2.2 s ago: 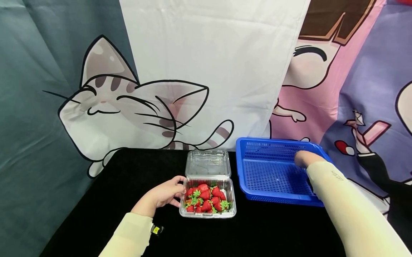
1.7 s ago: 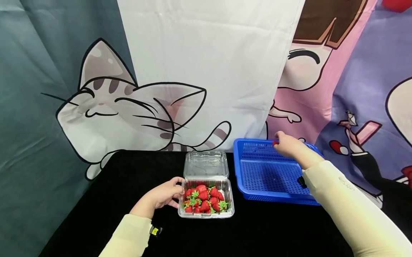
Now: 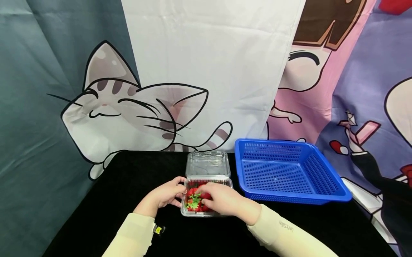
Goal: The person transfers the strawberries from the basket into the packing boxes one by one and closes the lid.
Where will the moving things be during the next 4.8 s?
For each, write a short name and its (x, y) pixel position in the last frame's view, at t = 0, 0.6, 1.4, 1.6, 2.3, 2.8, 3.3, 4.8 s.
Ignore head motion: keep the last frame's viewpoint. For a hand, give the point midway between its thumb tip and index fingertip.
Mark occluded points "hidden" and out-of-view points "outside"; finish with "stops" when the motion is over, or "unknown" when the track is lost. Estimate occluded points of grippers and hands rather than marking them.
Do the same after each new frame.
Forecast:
left hand: (186, 189) (186, 189) (180, 189) (179, 180) (178, 170) (176, 171) (180, 179) (180, 198)
right hand: (199, 199) (212, 191) (219, 191) (218, 191) (219, 188) (230, 180) (231, 179) (229, 198)

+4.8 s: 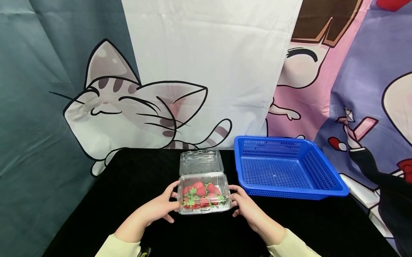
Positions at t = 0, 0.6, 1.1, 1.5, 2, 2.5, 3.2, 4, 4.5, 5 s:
left hand: (180, 194) (179, 199) (180, 199) (180, 199) (181, 198) (179, 198) (180, 179) (188, 178) (185, 179) (184, 181)
right hand: (228, 194) (227, 199) (227, 199) (228, 200) (228, 200) (228, 198) (228, 203) (229, 213) (228, 214) (228, 211)

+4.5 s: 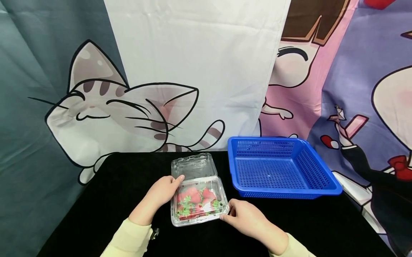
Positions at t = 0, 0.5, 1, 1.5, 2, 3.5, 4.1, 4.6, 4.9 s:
clear clamshell box of strawberries: (199, 201) (200, 200) (201, 198) (199, 198) (201, 195) (178, 186) (148, 191) (137, 192) (136, 194)
left hand: (178, 184) (177, 185) (176, 185) (178, 183) (176, 182) (148, 177) (121, 179) (110, 182) (112, 184)
right hand: (223, 219) (223, 215) (224, 210) (226, 207) (228, 203) (207, 197) (175, 201) (162, 201) (156, 206)

